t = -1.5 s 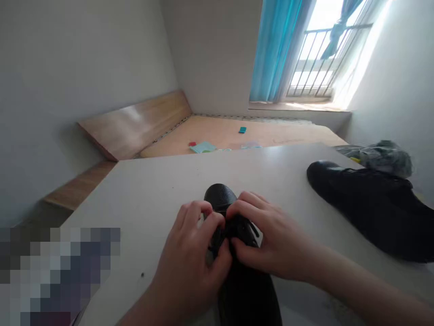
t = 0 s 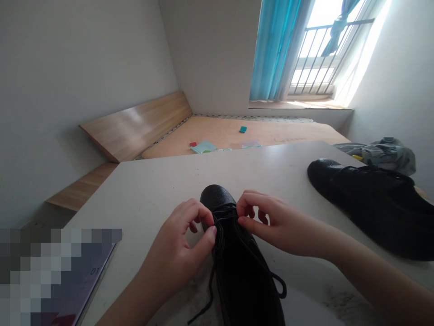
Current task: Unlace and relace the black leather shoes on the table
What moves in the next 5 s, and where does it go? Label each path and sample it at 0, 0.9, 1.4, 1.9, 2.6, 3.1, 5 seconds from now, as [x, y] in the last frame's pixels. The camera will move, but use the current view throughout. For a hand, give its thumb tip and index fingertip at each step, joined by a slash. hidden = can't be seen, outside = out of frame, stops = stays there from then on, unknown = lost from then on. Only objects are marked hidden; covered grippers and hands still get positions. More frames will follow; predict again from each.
black shoelace: [227, 217] [227, 214] [224, 211] [225, 210] [226, 211] [224, 210] [240, 222]
left hand: [212, 226]/[212, 229] [208, 221]/[200, 231] [180, 216]/[186, 211] [191, 217]/[193, 220] [212, 217]/[207, 215] [208, 207]/[206, 216] [234, 282]/[267, 278]
right hand: [241, 221]/[243, 222] [246, 194]/[249, 199] [248, 191]/[257, 199] [249, 203]/[262, 215] [236, 212]/[241, 211] [237, 202]/[241, 210] [237, 199]/[230, 201]

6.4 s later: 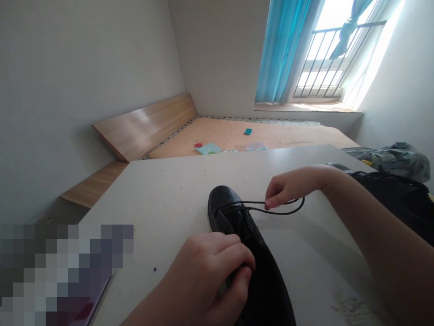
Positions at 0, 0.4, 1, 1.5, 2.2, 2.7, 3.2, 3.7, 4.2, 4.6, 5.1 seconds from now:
black leather shoe: [254, 249] [254, 248] [256, 252] [260, 255] [250, 264] [250, 264] [250, 264] [250, 264] [250, 264] [250, 264] [239, 228]
black shoelace: [265, 208] [267, 168] [277, 146] [264, 142] [210, 155] [195, 206] [175, 190] [188, 198] [169, 190] stops
left hand: [242, 269]/[253, 279] [241, 266]/[252, 279] [244, 266]/[247, 281] [247, 273]/[249, 288] [213, 202]/[218, 212] [184, 186]/[192, 182] [178, 189]/[180, 175] [198, 211]/[193, 201] [195, 204]/[185, 191] [222, 214]/[217, 191] [232, 255]/[239, 226]
right hand: [262, 167]/[263, 169] [260, 158]/[275, 170] [288, 120]/[302, 127] [279, 122]/[284, 130] [223, 107]/[230, 132] [186, 195]/[189, 196] [203, 184]/[203, 189] [224, 184]/[222, 184] [231, 233]/[219, 221] [251, 205]/[257, 219] unknown

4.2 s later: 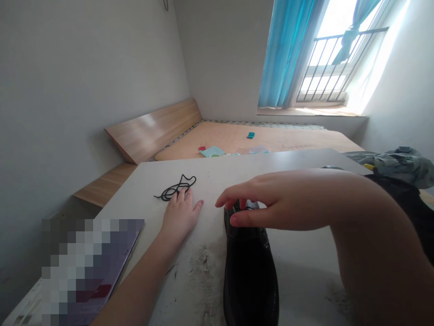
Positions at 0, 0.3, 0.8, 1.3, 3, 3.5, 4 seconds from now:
black leather shoe: [250, 259] [250, 259] [240, 224] [247, 229] [242, 233] [242, 233] [241, 236]
left hand: [199, 202]/[190, 190] [224, 210]/[220, 189] [233, 244]/[239, 219] [233, 225]/[238, 218] [223, 245]/[232, 220] [217, 244]/[235, 225] [220, 244]/[234, 223]
right hand: [231, 218]/[222, 212] [248, 197]/[254, 211] unknown

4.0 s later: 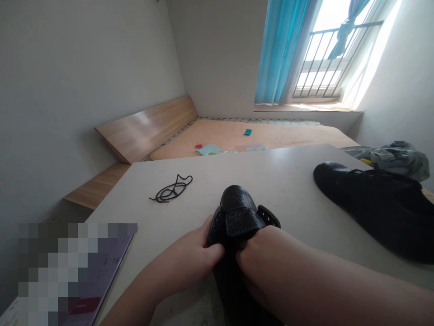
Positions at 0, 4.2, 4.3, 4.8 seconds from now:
black leather shoe: [241, 237] [242, 259] stops
right hand: [246, 272]/[245, 273] [251, 281]/[261, 279] [249, 277]/[266, 282] [262, 287]/[275, 287]

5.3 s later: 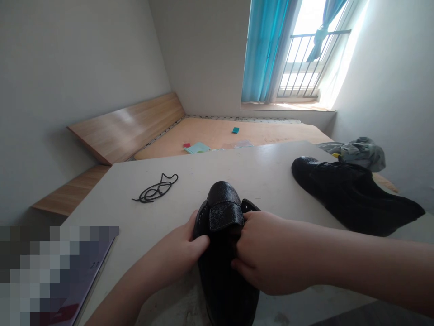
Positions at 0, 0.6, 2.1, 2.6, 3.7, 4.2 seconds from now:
black leather shoe: [226, 250] [224, 253] [223, 269] [227, 257] [210, 257] [232, 260]
black insole: hidden hidden hidden hidden [227, 219] [96, 122]
left hand: [206, 236]/[216, 218] [207, 236]/[217, 214] [206, 237]/[216, 217] [206, 238]/[217, 218] [213, 232]/[224, 225] [208, 236]/[221, 232]
right hand: [233, 266]/[252, 267] [237, 272]/[252, 269] [230, 249]/[230, 257] [238, 240]/[241, 245] [236, 156]/[250, 185] [108, 132]/[124, 145]

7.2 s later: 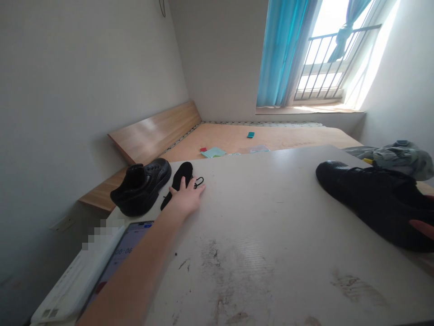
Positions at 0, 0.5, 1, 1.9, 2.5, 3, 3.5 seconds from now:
black shoelace: [195, 183] [189, 177] [183, 182] stops
black insole: [179, 181] [171, 186] stops
black leather shoe: [380, 202] [343, 214] [324, 221] [255, 250] [256, 240] [256, 242] [252, 238]
black shoelace: [363, 172] [363, 172] [312, 177] [246, 200] [254, 200] [258, 193] [237, 204]
left hand: [197, 195]/[205, 185] [200, 198]/[207, 184] [241, 216]/[244, 195] [246, 225]/[241, 209] [244, 216]/[245, 208] [243, 219]/[246, 216] [215, 195]/[225, 212]

